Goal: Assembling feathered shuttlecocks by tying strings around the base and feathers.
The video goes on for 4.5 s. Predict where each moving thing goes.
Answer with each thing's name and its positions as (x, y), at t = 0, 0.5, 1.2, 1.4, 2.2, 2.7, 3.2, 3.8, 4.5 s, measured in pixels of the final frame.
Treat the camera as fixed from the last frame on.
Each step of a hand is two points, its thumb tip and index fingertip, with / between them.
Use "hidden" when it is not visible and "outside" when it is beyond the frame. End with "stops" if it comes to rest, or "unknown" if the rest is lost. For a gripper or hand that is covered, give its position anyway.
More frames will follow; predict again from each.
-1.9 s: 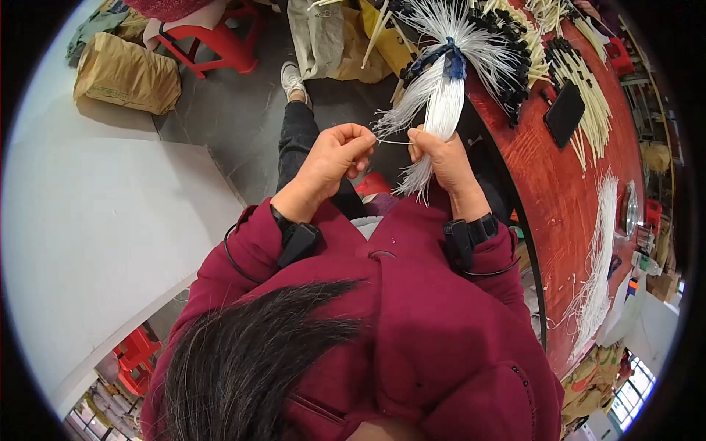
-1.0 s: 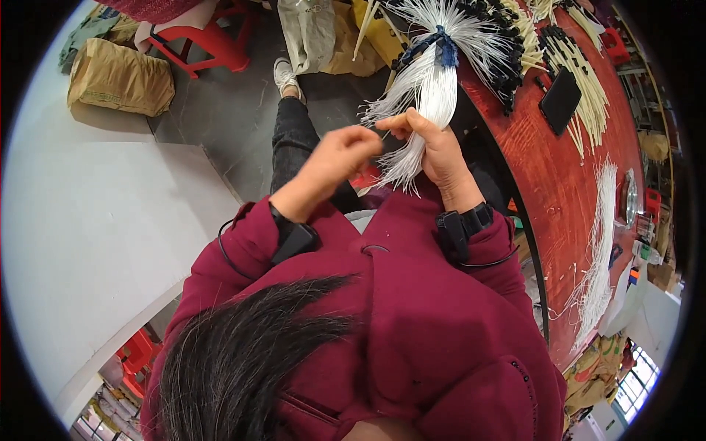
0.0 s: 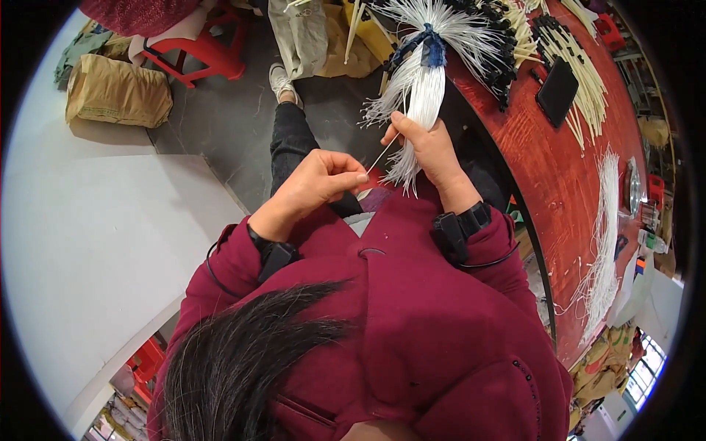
left hand: (364, 177)/(362, 181) (386, 97)/(389, 98) (377, 131)/(375, 134) (375, 135)/(373, 139) (357, 116)/(360, 126) (353, 124)/(356, 138) (360, 135)/(357, 147) (351, 130)/(356, 143) (325, 120)/(329, 129)
right hand: (396, 115)/(390, 129) (397, 117)/(393, 131) (396, 120)/(397, 137) (396, 120)/(399, 137) (397, 121)/(405, 141) (398, 124)/(408, 141) (399, 124)/(409, 142) (401, 123)/(408, 137) (403, 115)/(397, 131)

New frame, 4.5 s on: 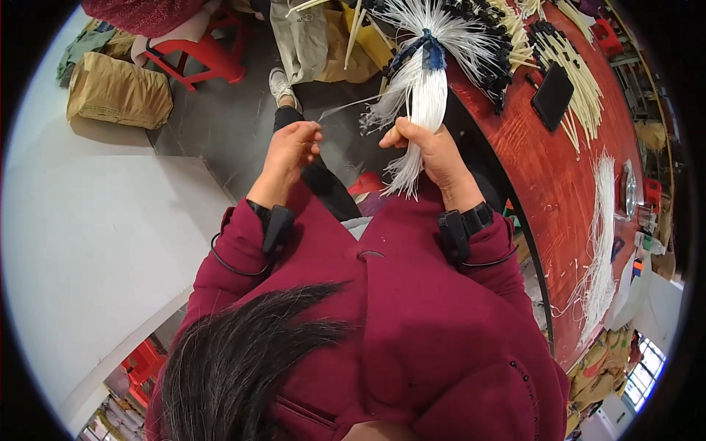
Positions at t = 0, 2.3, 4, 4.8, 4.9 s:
left hand: (325, 124)/(328, 132) (387, 147)/(381, 149) (378, 138)/(377, 146) (367, 138)/(366, 146) (364, 138)/(364, 145)

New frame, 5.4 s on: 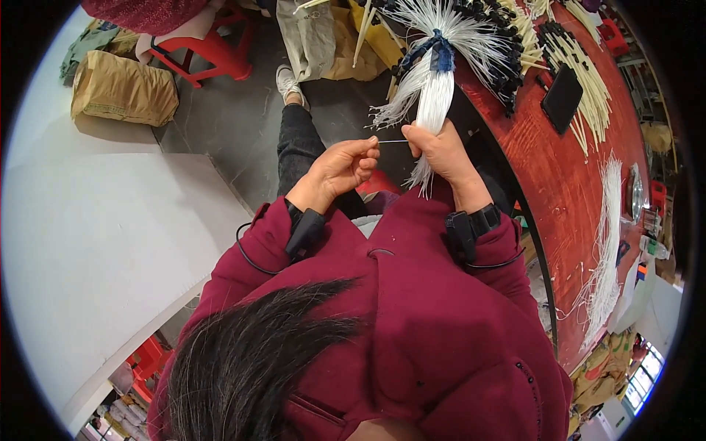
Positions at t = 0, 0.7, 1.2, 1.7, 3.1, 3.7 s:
left hand: (372, 137)/(374, 145) (374, 139)/(373, 147) (408, 157)/(405, 154) (411, 153)/(408, 153) (379, 109)/(380, 109) (375, 142)/(371, 142)
right hand: (407, 127)/(415, 144) (405, 127)/(411, 141) (412, 120)/(392, 126) (409, 118)/(391, 124) (405, 128)/(402, 136) (398, 125)/(398, 140)

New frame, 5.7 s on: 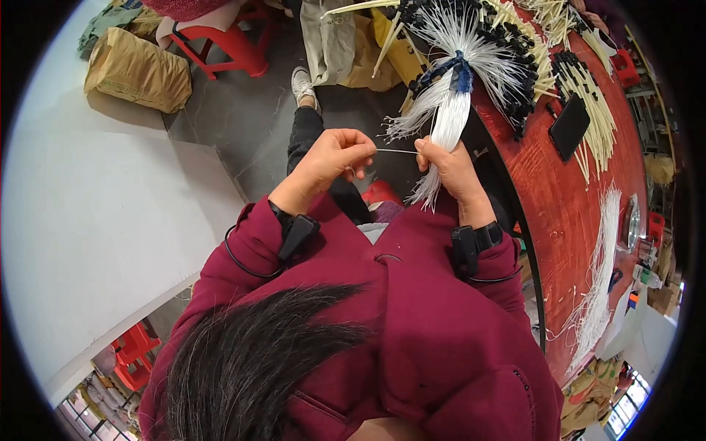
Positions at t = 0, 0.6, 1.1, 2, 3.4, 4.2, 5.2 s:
left hand: (370, 136)/(372, 149) (360, 150)/(356, 160) (358, 147)/(351, 157) (408, 162)/(408, 166) (380, 132)/(379, 132) (392, 151)/(390, 154) (376, 134)/(376, 144)
right hand: (420, 142)/(426, 160) (413, 147)/(417, 159) (412, 144)/(414, 156) (420, 135)/(402, 141) (415, 140)/(413, 151) (415, 142)/(416, 157) (419, 143)/(424, 158)

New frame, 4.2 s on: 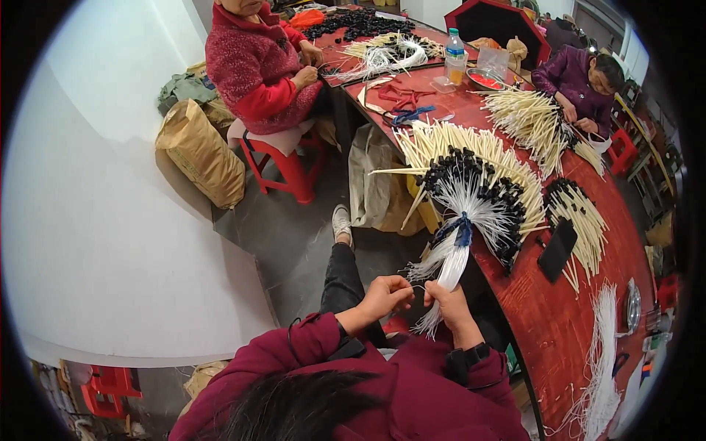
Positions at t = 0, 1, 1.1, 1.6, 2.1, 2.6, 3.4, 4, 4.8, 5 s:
left hand: (411, 290)/(409, 292) (400, 276)/(400, 283) (402, 282)/(401, 289) (389, 276)/(392, 284) (389, 279)/(392, 287) (387, 293)/(385, 304) (386, 292)/(383, 299) (385, 281)/(385, 288) (377, 273)/(377, 277) (418, 309)/(418, 307)

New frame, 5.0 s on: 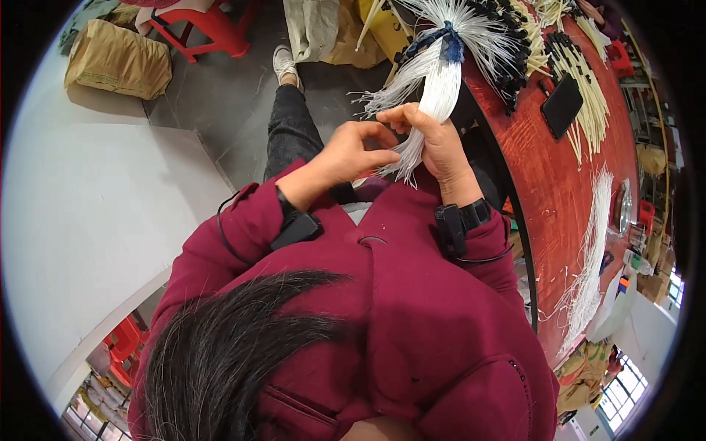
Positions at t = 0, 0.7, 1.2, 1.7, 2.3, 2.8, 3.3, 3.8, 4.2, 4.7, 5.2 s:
left hand: (389, 149)/(388, 146) (376, 156)/(375, 161) (374, 106)/(373, 106) (383, 126)/(381, 126) (376, 117)/(372, 123) (357, 105)/(357, 109) (349, 95)/(370, 107) (364, 113)/(362, 121) (350, 106)/(352, 118) (353, 119)/(351, 125) (343, 109)/(348, 114)
right hand: (407, 109)/(390, 115) (402, 107)/(396, 119) (402, 111)/(402, 124) (400, 112)/(402, 126) (402, 110)/(405, 128) (402, 111)/(408, 130) (403, 112)/(409, 130) (403, 113)/(411, 131) (405, 114)/(413, 131) (407, 116)/(415, 132) (409, 116)/(418, 135)

